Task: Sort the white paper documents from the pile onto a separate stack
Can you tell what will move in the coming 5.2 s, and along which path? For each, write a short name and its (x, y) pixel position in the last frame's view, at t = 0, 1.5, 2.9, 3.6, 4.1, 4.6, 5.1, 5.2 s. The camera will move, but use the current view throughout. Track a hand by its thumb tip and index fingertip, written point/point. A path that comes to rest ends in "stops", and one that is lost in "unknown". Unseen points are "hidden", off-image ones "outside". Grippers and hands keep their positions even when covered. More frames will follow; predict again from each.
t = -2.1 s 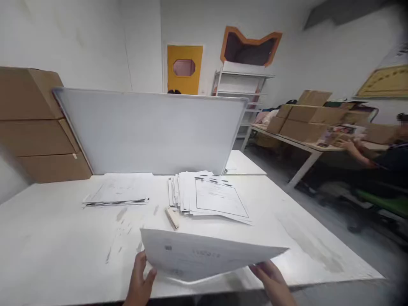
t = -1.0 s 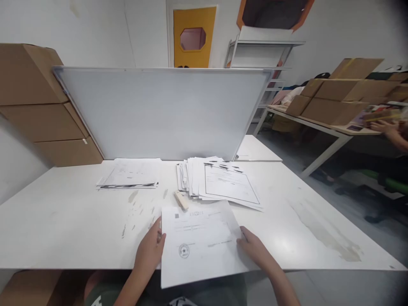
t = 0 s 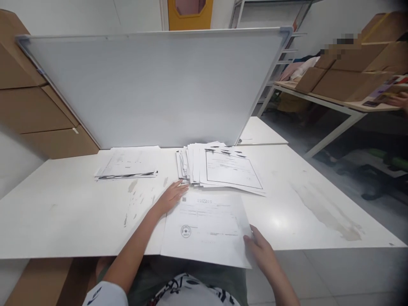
white document with round stamp: (205, 228) (155, 157) (124, 169) (124, 163) stops
white certificate with black border: (232, 170) (232, 170) (232, 170) (231, 170) (246, 174) (248, 174) (210, 201) (212, 216)
left hand: (182, 194)/(190, 189) (150, 185)/(145, 173) (126, 183)/(118, 176) (127, 177)/(129, 172) (128, 177)/(132, 172) (129, 177)/(133, 174) (182, 213)/(182, 200) (182, 212)/(179, 201)

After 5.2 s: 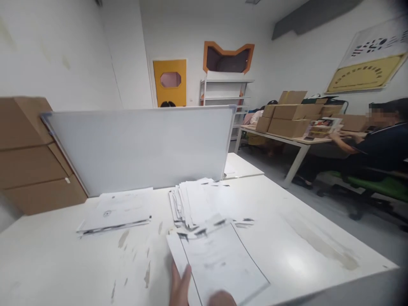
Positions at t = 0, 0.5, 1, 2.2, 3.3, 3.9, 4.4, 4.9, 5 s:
white certificate with black border: (220, 265) (218, 252) (208, 263) (209, 267) outside outside (213, 301) (214, 296) (212, 296)
left hand: (186, 264)/(182, 251) (174, 263)/(164, 238) (150, 273)/(130, 259) (165, 272)/(166, 263) (162, 280)/(158, 256) (161, 264)/(162, 255) (182, 260)/(183, 242) (189, 265)/(186, 242) (191, 266)/(186, 243)

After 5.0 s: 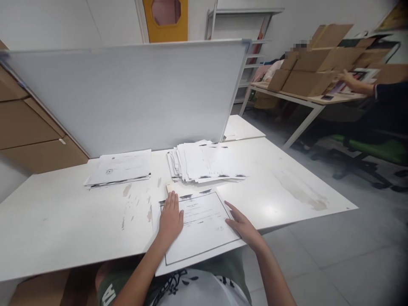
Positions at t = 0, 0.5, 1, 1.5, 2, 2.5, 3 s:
white certificate with black border: (196, 226) (225, 235) (160, 158) (118, 173) (118, 168) stops
white printed document with smudged edge: (220, 162) (220, 162) (220, 162) (220, 162) (220, 162) (235, 166) (236, 166)
left hand: (182, 209)/(178, 193) (162, 202)/(159, 189) (141, 211)/(135, 201) (140, 215)/(135, 203) (141, 214)/(135, 203) (141, 210)/(135, 200) (140, 210)/(135, 201)
right hand: (225, 218)/(224, 202) (260, 221)/(257, 203) (195, 164)/(195, 156) (145, 168)/(147, 165) (161, 159)/(163, 153) (218, 175)/(220, 168) (210, 180)/(208, 173)

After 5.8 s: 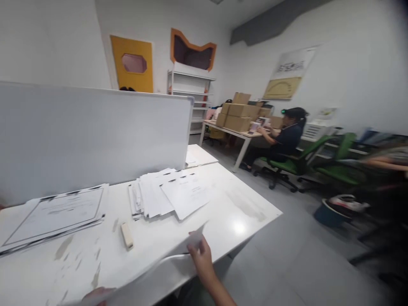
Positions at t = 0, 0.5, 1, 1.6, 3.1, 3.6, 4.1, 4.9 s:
white printed document with smudged edge: (153, 274) (129, 250) (147, 298) (159, 282) (189, 265) (117, 227) (53, 194) (62, 214)
white sheet with black edge smudges: (172, 191) (172, 191) (172, 191) (172, 191) (172, 191) hidden hidden (167, 198)
white sheet with faint printed text: (193, 193) (193, 193) (193, 193) (193, 193) (193, 193) (193, 193) (191, 196) (188, 200)
right hand: (189, 242)/(189, 233) (186, 251)/(180, 245) (187, 269)/(182, 267) (196, 251)/(192, 252) (219, 262)/(219, 260) unknown

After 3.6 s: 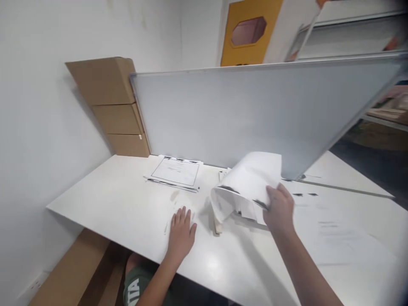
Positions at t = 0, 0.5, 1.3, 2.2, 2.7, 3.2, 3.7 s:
white printed document with smudged edge: (215, 202) (174, 151) (176, 167) stops
white sheet with black edge smudges: hidden hidden (286, 205) (264, 247) (276, 255) (271, 258) (242, 249)
white sheet with faint printed text: (335, 231) (328, 229) (319, 225) (302, 265) (337, 283) outside outside
left hand: (194, 224)/(191, 211) (195, 229)/(189, 213) (195, 222)/(190, 207) (235, 245)/(234, 241) (245, 250)/(240, 247) (231, 256)/(226, 256) (201, 252)/(197, 245)

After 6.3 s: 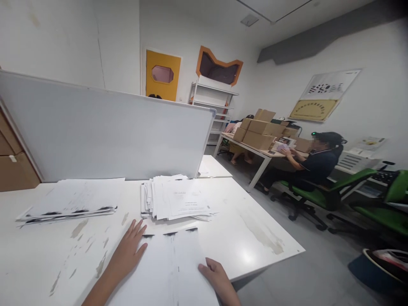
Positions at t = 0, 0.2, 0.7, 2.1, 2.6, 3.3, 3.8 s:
white sheet with black edge smudges: (167, 269) (163, 268) (160, 280) (45, 216) (78, 209) (66, 202) (66, 202)
white sheet with faint printed text: (188, 200) (188, 200) (188, 200) (188, 200) (188, 200) (185, 203) (195, 213)
left hand: (144, 242)/(147, 226) (142, 242)/(148, 228) (142, 251)/(150, 235) (115, 241)/(122, 240) (120, 244)/(122, 248) (121, 235)/(124, 237) (121, 234)/(123, 236)
right hand: (197, 266)/(197, 271) (196, 264)/(196, 270) (198, 266)/(196, 271) (112, 179)/(112, 181) (110, 198)/(117, 192) (171, 210)/(181, 200) (187, 220)/(192, 213)

